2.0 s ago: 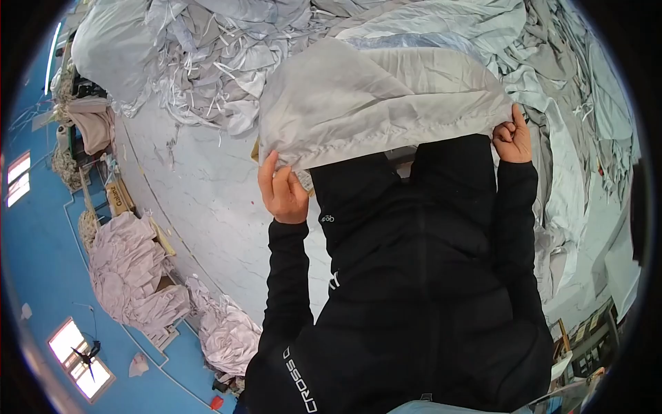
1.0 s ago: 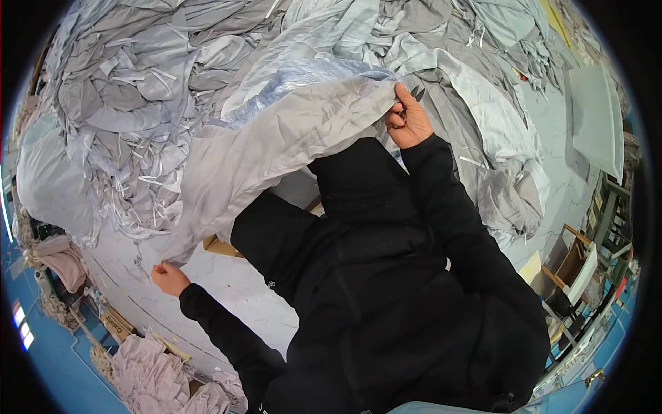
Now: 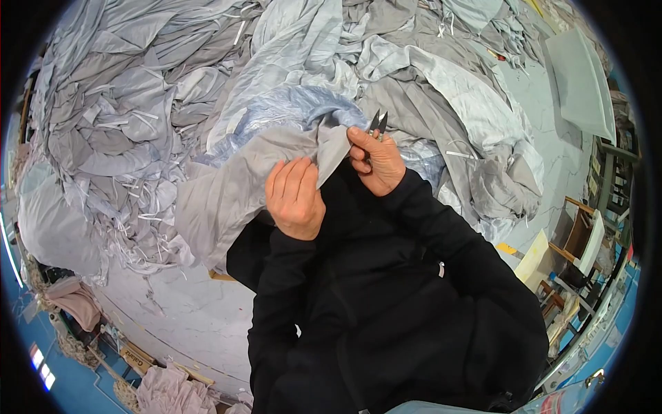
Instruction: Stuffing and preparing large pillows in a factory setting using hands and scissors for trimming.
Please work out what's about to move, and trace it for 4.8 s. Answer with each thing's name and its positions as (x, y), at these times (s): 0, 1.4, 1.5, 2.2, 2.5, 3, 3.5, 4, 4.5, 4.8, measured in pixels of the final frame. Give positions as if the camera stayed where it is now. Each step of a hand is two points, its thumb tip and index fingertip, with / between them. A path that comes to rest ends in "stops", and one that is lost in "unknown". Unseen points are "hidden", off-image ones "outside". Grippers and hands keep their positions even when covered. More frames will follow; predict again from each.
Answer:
grey and pale blue fabric cover: (279, 150) (271, 163) (269, 164) (265, 162) (265, 165) (266, 159) (272, 163) (272, 155) (251, 169) (244, 173)
black thread snips: (376, 128) (368, 157) (369, 158) (363, 181) (370, 184) (365, 194) (318, 209) (333, 161) (338, 129) (350, 107)
left hand: (309, 176)/(314, 166) (200, 232)/(203, 229) (165, 267)/(167, 265) (335, 151)/(346, 141) (351, 172)/(355, 164) (308, 175)/(310, 180) (244, 268)/(196, 249) (280, 206)/(277, 202) (226, 225)/(236, 215) (216, 223)/(235, 226)
right hand: (353, 128)/(360, 137) (347, 169)/(355, 175) (348, 170)/(353, 176) (340, 191)/(341, 198) (347, 190)/(350, 195) (343, 199)/(354, 199) (306, 214)/(312, 212) (328, 177)/(326, 149) (327, 144)/(324, 117) (334, 115)/(332, 110)

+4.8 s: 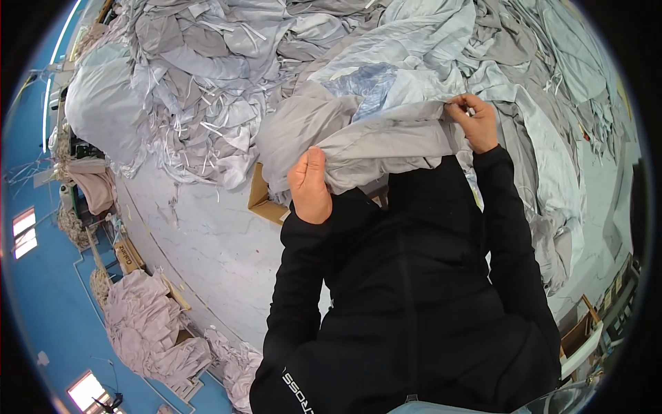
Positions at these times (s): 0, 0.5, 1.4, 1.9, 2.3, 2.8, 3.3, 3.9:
black thread snips: (467, 109) (479, 76) (470, 92) (447, 123) (412, 142) (405, 155) (399, 161) (397, 161)
left hand: (313, 146)/(330, 158) (310, 151)/(318, 171) (340, 148)/(337, 168) (355, 160)/(346, 162) (373, 151)/(372, 147) (385, 164)/(385, 159) stops
right hand: (450, 108)/(449, 103) (460, 75)/(459, 74) (453, 92)/(455, 91) (431, 117)/(430, 105) (407, 144)/(402, 130) (404, 164)/(400, 139) (403, 167)/(398, 148) (402, 166)/(397, 150)

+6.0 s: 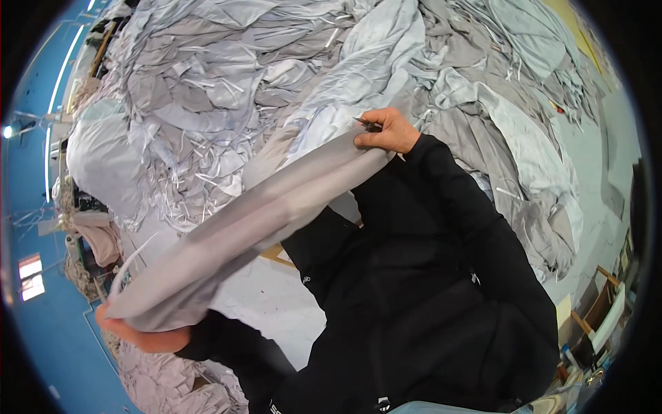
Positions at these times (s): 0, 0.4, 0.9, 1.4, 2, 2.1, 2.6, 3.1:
grey and pale blue fabric cover: (295, 181) (292, 170) (332, 166) (339, 163) (347, 163) (347, 166) (353, 168) (344, 163)
black thread snips: (369, 125) (409, 97) (476, 129) (457, 129) (461, 131) (461, 130) (466, 127) (468, 121)
left hand: (105, 312)/(107, 299) (108, 316)/(109, 309) (199, 248)/(196, 251) (342, 206)/(338, 196) (328, 200)/(329, 204) (321, 201)/(322, 206) (216, 244)/(221, 246) (251, 252)/(231, 244)
right hand: (359, 142)/(360, 135) (395, 108)/(398, 107) (462, 143)/(465, 145) (444, 138)/(448, 143) (448, 141)/(450, 144) (449, 139)/(451, 143) (454, 136)/(455, 138) (457, 127)/(456, 129)

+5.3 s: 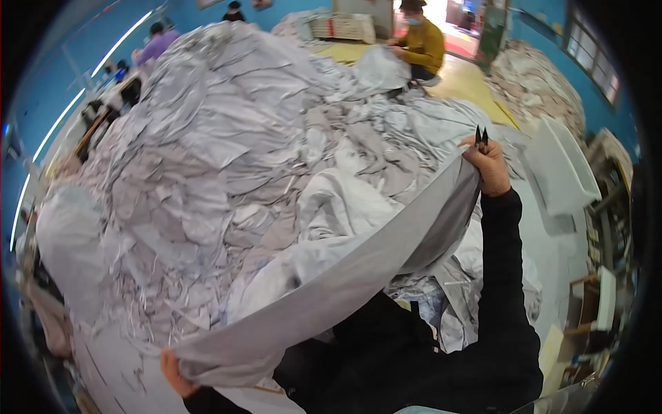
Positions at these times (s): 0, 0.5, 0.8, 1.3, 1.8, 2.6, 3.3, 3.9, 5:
grey and pale blue fabric cover: (346, 254) (302, 293) (306, 294) (300, 279) (303, 289) (279, 290) (285, 283) (290, 280) (294, 295)
black thread snips: (481, 142) (415, 174) (416, 180) (386, 187) (404, 209) (322, 278) (319, 273) (318, 283) (338, 300)
left hand: (189, 364)/(173, 352) (209, 339)/(208, 337) (213, 340)/(213, 338) (168, 362)/(166, 362) (198, 380)/(196, 380) (300, 287)/(306, 286) (297, 289)/(304, 288) (299, 289)/(306, 289) (316, 312)/(320, 313)
right hand: (465, 151)/(462, 149) (408, 178)/(407, 176) (406, 187)/(407, 185) (378, 199)/(378, 198) (396, 216)/(393, 212) (317, 281)/(306, 270) (314, 277)/(317, 277) (316, 286)/(310, 281) (333, 308)/(329, 297)

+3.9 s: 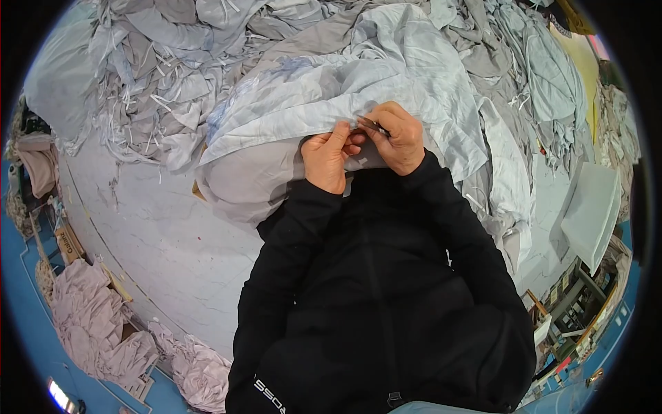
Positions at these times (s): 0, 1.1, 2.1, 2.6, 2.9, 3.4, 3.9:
grey and pale blue fabric cover: (336, 103) (335, 129) (352, 117) (333, 121) (308, 123) (337, 118) (349, 114)
black thread snips: (374, 126) (391, 166) (391, 149) (397, 133) (418, 139) (404, 129) (375, 134)
left hand: (343, 122)/(352, 124) (355, 166)/(359, 169) (357, 163)/(358, 163) (140, 199)/(142, 198) (189, 184)/(188, 184) (197, 175)/(204, 177) (354, 128)/(356, 136)
right hand: (368, 128)/(366, 119) (380, 172)/(383, 155) (379, 150)/(382, 130) (391, 137)/(393, 121) (407, 138)/(407, 122) (397, 135)/(400, 123) (369, 140)/(382, 135)

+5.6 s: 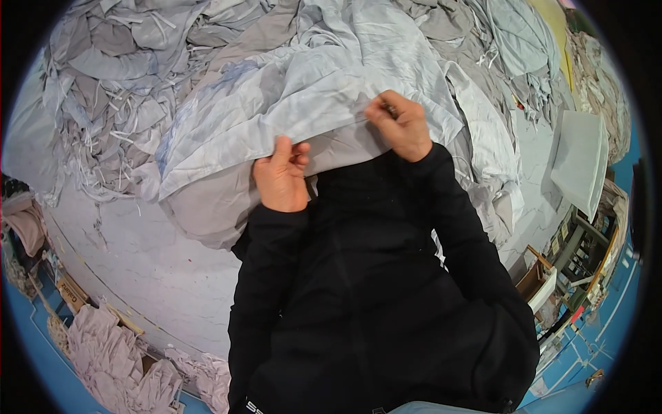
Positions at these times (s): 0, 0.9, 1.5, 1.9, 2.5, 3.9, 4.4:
grey and pale blue fabric cover: (305, 114) (310, 111) (306, 109) (316, 112) (321, 107) stops
black thread snips: (387, 107) (373, 121) (465, 83) (380, 118) (382, 105) (388, 112) (425, 110)
left hand: (282, 135)/(285, 130) (258, 139)/(255, 132) (254, 141)/(255, 137) (250, 140)/(252, 136) unknown
right hand: (368, 115)/(370, 113) (359, 125)/(364, 119) (449, 78)/(449, 82) (368, 129)/(373, 121) (370, 112)/(377, 118) (380, 121)/(374, 111) (414, 121)/(410, 116)

